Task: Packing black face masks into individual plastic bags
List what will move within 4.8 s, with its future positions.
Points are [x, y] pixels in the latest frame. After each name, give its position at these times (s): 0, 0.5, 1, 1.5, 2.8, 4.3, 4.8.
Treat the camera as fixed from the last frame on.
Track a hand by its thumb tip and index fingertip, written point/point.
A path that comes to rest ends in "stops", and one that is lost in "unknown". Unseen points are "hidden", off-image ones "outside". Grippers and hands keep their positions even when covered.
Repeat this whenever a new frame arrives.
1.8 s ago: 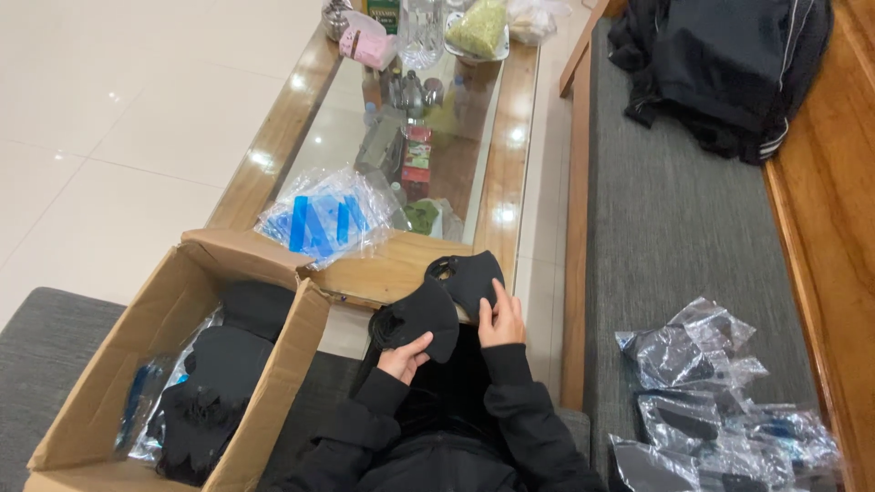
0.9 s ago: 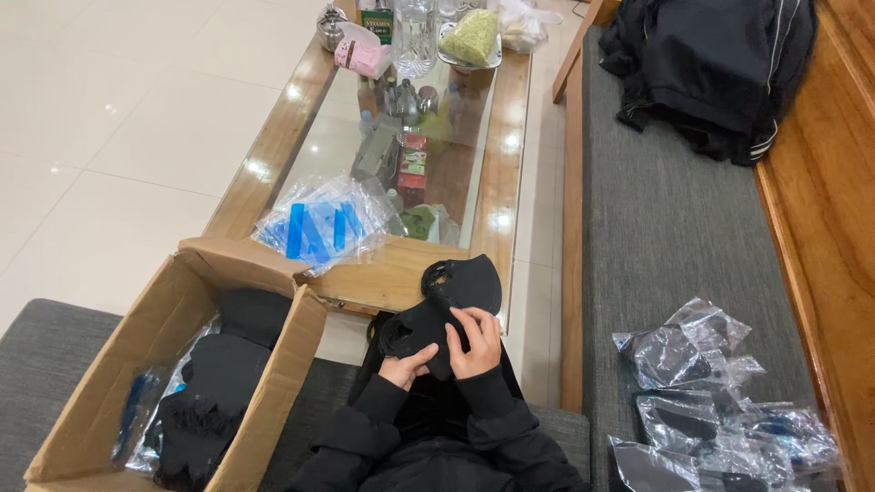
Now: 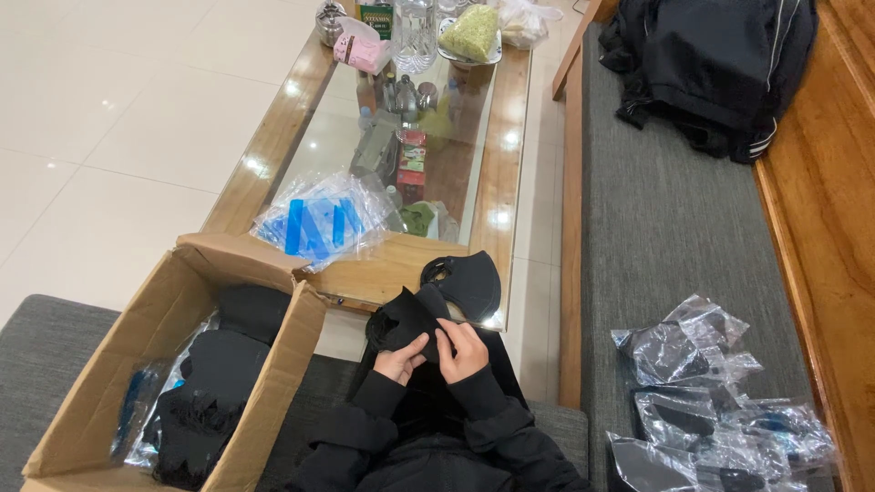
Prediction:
black face mask: [429, 309] [451, 286] [465, 279] stops
right hand: [438, 328]/[437, 320] [466, 304]/[471, 302] [484, 299]/[492, 292] [476, 299]/[487, 284] [437, 319]/[450, 285] [436, 321]/[439, 301] [437, 316]/[444, 294]

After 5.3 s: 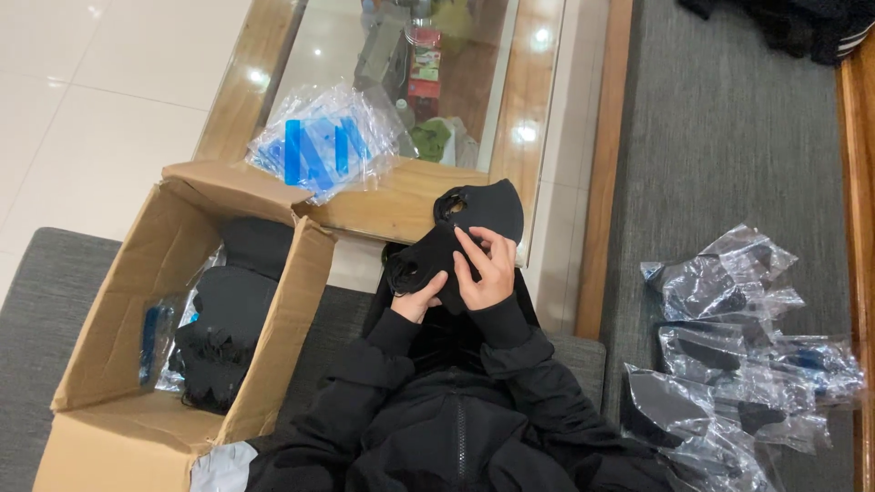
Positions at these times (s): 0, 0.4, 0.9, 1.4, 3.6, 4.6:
black face mask: hidden [435, 238] [485, 209] stops
left hand: [457, 266]/[436, 261] [431, 257]/[431, 254] [429, 258]/[437, 259] [436, 263]/[442, 259] [441, 266]/[435, 248] [460, 269]/[440, 255]
right hand: [456, 251]/[455, 229] [445, 267]/[444, 259] [507, 233]/[510, 226] [507, 237]/[517, 218] outside [453, 251]/[452, 244]

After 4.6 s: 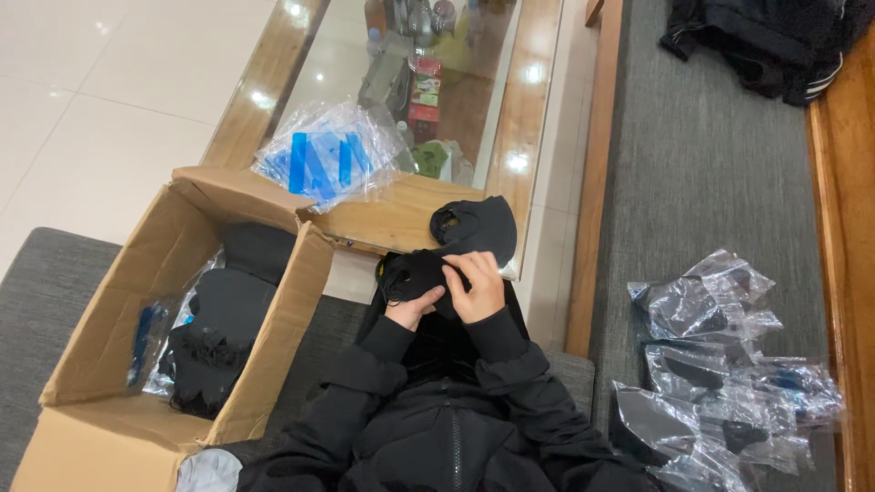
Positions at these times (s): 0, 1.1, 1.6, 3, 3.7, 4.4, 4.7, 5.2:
left hand: [450, 285]/[430, 272] [420, 276]/[418, 282] [426, 274]/[424, 278] [438, 277]/[434, 283] [437, 289]/[429, 280] [449, 292]/[432, 276] stops
right hand: [444, 266]/[443, 259] [494, 248]/[504, 237] [491, 248]/[503, 228] [447, 268]/[457, 234] [448, 263]/[455, 231] [455, 261]/[455, 257] [452, 261]/[449, 253] [453, 264]/[446, 262]

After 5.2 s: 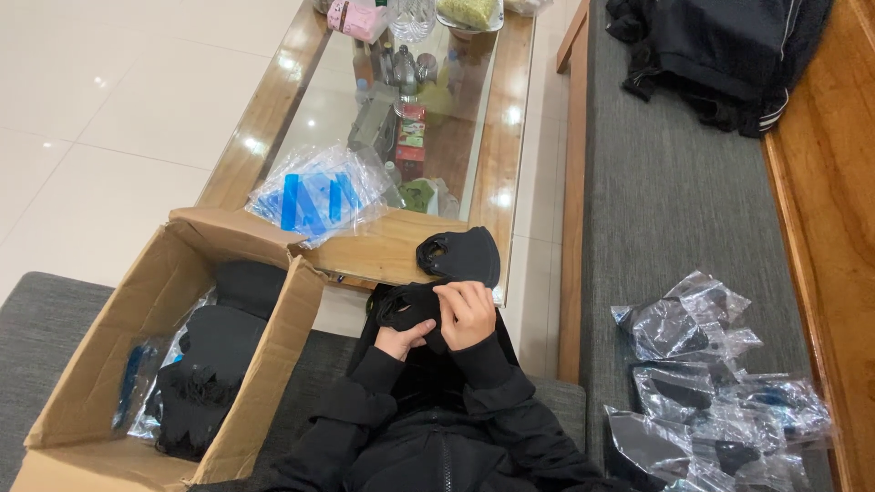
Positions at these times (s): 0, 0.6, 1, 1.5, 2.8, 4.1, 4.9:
stack of black face masks: [412, 309] [399, 296] [400, 290] [392, 286] [405, 279] [426, 308] [377, 298]
black face mask: hidden [418, 278] [447, 253] [457, 253] [462, 244] stops
left hand: [438, 322]/[421, 305] [424, 302]/[414, 300] [411, 304]/[406, 303] [403, 295]/[397, 301] [409, 287]/[410, 290] [444, 326]/[428, 314] [391, 300]/[373, 315]
right hand: [442, 292]/[435, 290] [433, 301]/[432, 292] [469, 273]/[469, 267] [479, 268]/[484, 263] [475, 253]/[497, 238] [454, 290]/[459, 290] [460, 286]/[461, 280]

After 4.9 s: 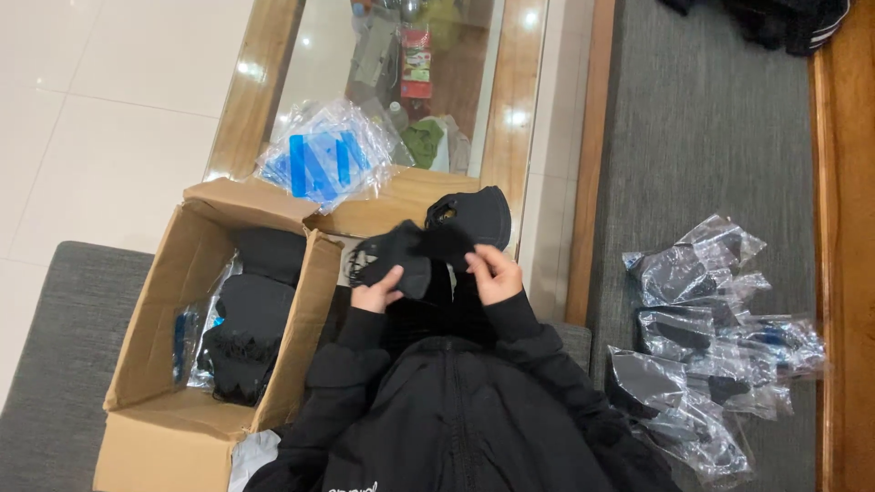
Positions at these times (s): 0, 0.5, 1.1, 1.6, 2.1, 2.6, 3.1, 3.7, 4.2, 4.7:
stack of black face masks: [390, 260] [386, 255] [411, 250] [436, 255] [438, 261] [437, 271] [421, 260] [401, 261] [386, 255] [401, 258]
black face mask: [444, 246] [472, 219] [472, 213] [473, 207] [473, 207] [473, 207] [473, 207] [473, 207] hidden hidden
black face mask: hidden hidden hidden hidden hidden hidden [438, 246] [434, 243] [474, 217] [475, 214]
left hand: [403, 263]/[387, 274] [400, 252]/[380, 269] [425, 251]/[404, 262] [444, 264]/[445, 262] [451, 272]/[449, 266] [452, 279]/[447, 259] [437, 265]/[427, 253] [426, 261]/[395, 269] [402, 264]/[365, 282] [419, 263]/[387, 271]
right hand: [469, 253]/[471, 247] [494, 239]/[502, 229] [483, 238]/[499, 216] [456, 245]/[465, 214] [465, 241]/[470, 211] [466, 240]/[462, 238] [454, 253]/[457, 241] [450, 253]/[451, 247] [492, 235]/[498, 226] [494, 234]/[508, 214]

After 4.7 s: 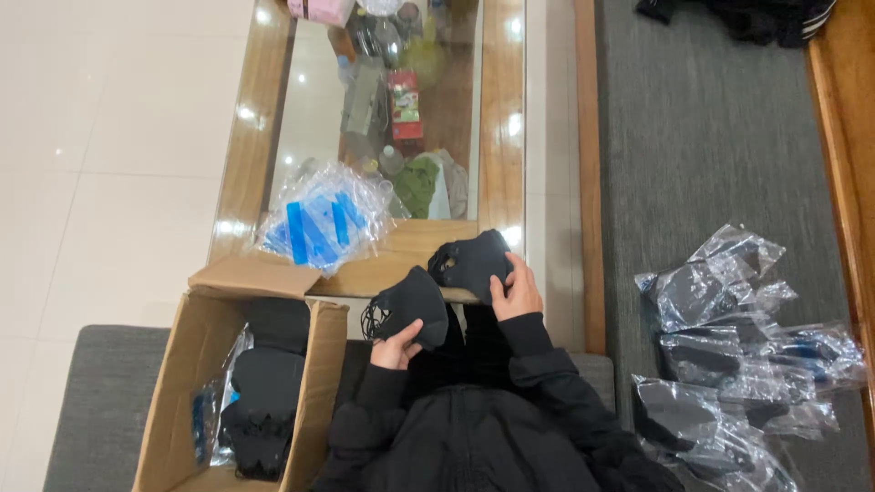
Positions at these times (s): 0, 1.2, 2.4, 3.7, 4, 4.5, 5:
stack of black face masks: [407, 309] [435, 312] [408, 307] [390, 301] [397, 301] [409, 303] [428, 307]
black face mask: hidden hidden [425, 295] [473, 263] stops
left hand: [425, 314]/[395, 322] [447, 324]/[442, 323] [430, 314]/[425, 303] [407, 309]/[392, 312] [415, 311]/[399, 311] [419, 316]/[414, 310] [441, 322]/[439, 315]
right hand: [496, 277]/[509, 256] [458, 296]/[460, 264] [446, 311]/[445, 303] [491, 279]/[500, 267] [492, 280]/[506, 260] [490, 279]/[500, 256] [459, 295]/[469, 258]

